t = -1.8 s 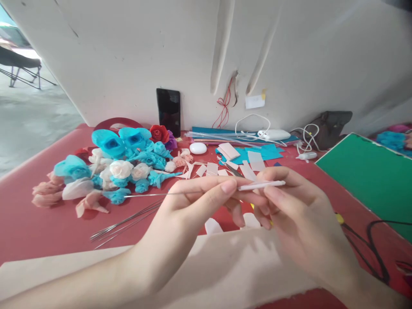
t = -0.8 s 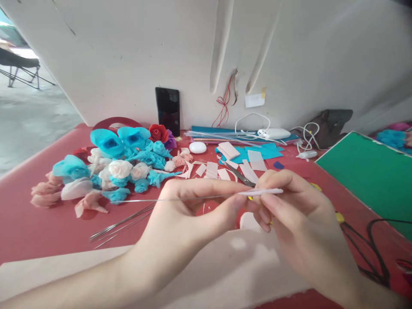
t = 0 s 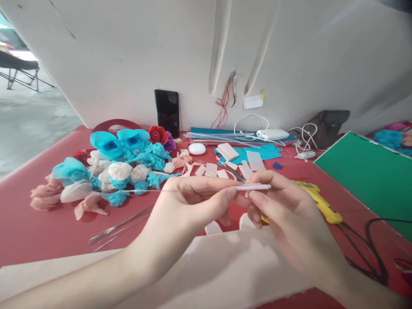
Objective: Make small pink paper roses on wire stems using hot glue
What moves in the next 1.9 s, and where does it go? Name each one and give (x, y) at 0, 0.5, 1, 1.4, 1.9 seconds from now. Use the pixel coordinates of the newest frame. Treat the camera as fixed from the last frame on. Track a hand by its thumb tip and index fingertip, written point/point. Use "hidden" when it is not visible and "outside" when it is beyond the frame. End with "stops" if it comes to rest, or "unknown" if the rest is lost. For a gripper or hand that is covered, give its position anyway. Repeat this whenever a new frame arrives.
wire stem with pink paper tip: (203, 190) (207, 186) (218, 212) (217, 225) (213, 213)
yellow hot glue gun: (317, 198) (317, 198) (340, 185) (316, 201) (296, 210)
left hand: (238, 189)/(253, 184) (233, 188)/(239, 188) (247, 214)/(255, 220) (242, 221)/(247, 228) (235, 213)/(238, 215)
right hand: (247, 190)/(250, 189) (325, 157)/(320, 156) (326, 188)/(317, 186) (292, 224)/(308, 216) (284, 232)/(297, 231)

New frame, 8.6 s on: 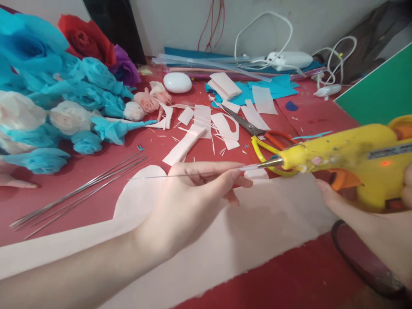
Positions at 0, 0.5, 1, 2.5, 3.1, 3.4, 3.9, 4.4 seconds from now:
wire stem with pink paper tip: (203, 174) (204, 174) (207, 173) (210, 173) (210, 173) (214, 175) (218, 176) (220, 177)
yellow hot glue gun: hidden hidden (373, 126) (325, 136) stops
left hand: (236, 171)/(250, 172) (237, 170)/(250, 171) (240, 170)/(250, 172) (239, 178)/(256, 186) (239, 179)/(258, 179) (242, 179)/(258, 191) (241, 180)/(258, 186) (241, 184)/(258, 191)

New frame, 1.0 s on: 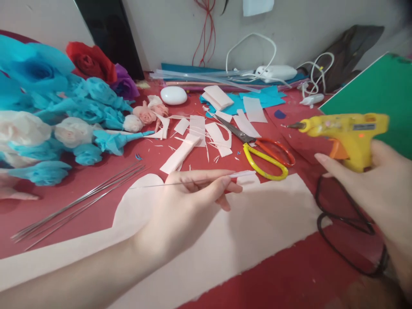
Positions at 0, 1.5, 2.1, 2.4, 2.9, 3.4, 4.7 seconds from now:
wire stem with pink paper tip: (201, 180) (203, 181) (203, 181) (207, 182) stops
yellow hot glue gun: (348, 134) (296, 147) stops
left hand: (230, 176)/(239, 179) (229, 184)/(242, 191) (228, 186)/(243, 185) (231, 185)/(243, 196) (230, 186)/(244, 192) (230, 190)/(243, 196) (231, 187)/(241, 202)
right hand: (317, 157)/(340, 159) (245, 180)/(245, 183) (242, 184)/(244, 182) (246, 187)/(249, 185) (247, 188)/(250, 187) (247, 190)/(252, 189) (252, 185)/(258, 175)

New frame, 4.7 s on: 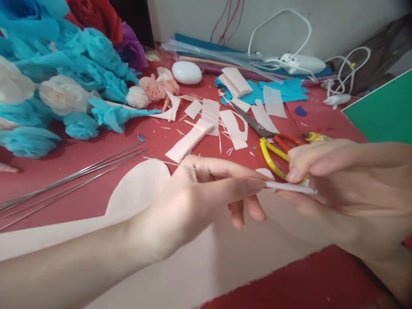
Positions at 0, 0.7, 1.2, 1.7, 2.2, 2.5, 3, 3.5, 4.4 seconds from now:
left hand: (261, 185)/(281, 207) (261, 187)/(283, 197) (260, 189)/(287, 200) (263, 191)/(286, 199) (264, 192)/(285, 200) (263, 189)/(288, 200) (263, 186)/(284, 197) (261, 184)/(283, 198) (257, 182)/(282, 194)

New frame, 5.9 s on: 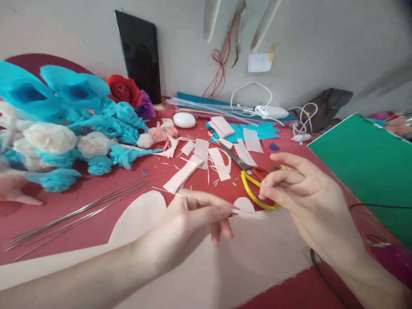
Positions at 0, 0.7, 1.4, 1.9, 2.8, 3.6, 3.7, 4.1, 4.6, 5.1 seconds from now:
wire stem with pink paper tip: (212, 205) (213, 204) (213, 204) (212, 204) (212, 205) (212, 204) (211, 205) (212, 206) (220, 215) (221, 213)
left hand: (235, 210)/(240, 220) (234, 211)/(240, 221) (233, 210)/(242, 217) (234, 211)/(242, 218) (234, 211)/(244, 218) (237, 211)/(246, 219) (235, 212)/(244, 219) (239, 213)/(247, 224) (235, 208)/(239, 221) (237, 213)/(237, 202)
right hand: (263, 187)/(272, 159) (276, 205)/(291, 205) (285, 198)/(284, 208) (282, 185)/(272, 181) (269, 195)/(269, 201) (281, 170)/(273, 180) (275, 170)/(264, 175) (265, 176)/(257, 173) (247, 164)/(245, 176) (234, 147)/(228, 138)

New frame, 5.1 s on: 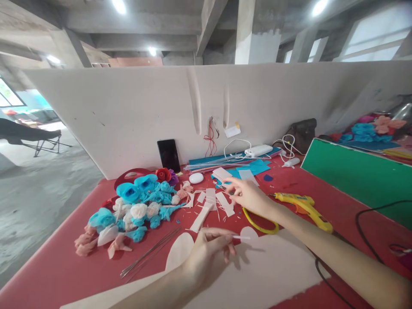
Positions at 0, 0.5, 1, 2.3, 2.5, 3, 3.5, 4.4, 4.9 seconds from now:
wire stem with pink paper tip: (225, 236) (222, 231) (221, 229) (231, 208) (236, 206) (244, 212) (243, 211) (236, 246) (233, 242)
left hand: (232, 233)/(235, 228) (228, 228)/(234, 231) (232, 232)/(234, 225) (206, 214)/(216, 229) (209, 214)/(219, 220) (229, 227)/(232, 253) (219, 221)/(221, 214) (211, 250)/(219, 251) (212, 242)/(213, 234)
right hand: (223, 194)/(221, 188) (234, 223)/(237, 237) (235, 226)/(238, 236) (247, 202)/(248, 203) (251, 197)/(251, 197) (241, 212)/(237, 219) (239, 207)/(236, 218) (227, 238)/(228, 251) (226, 238)/(226, 253)

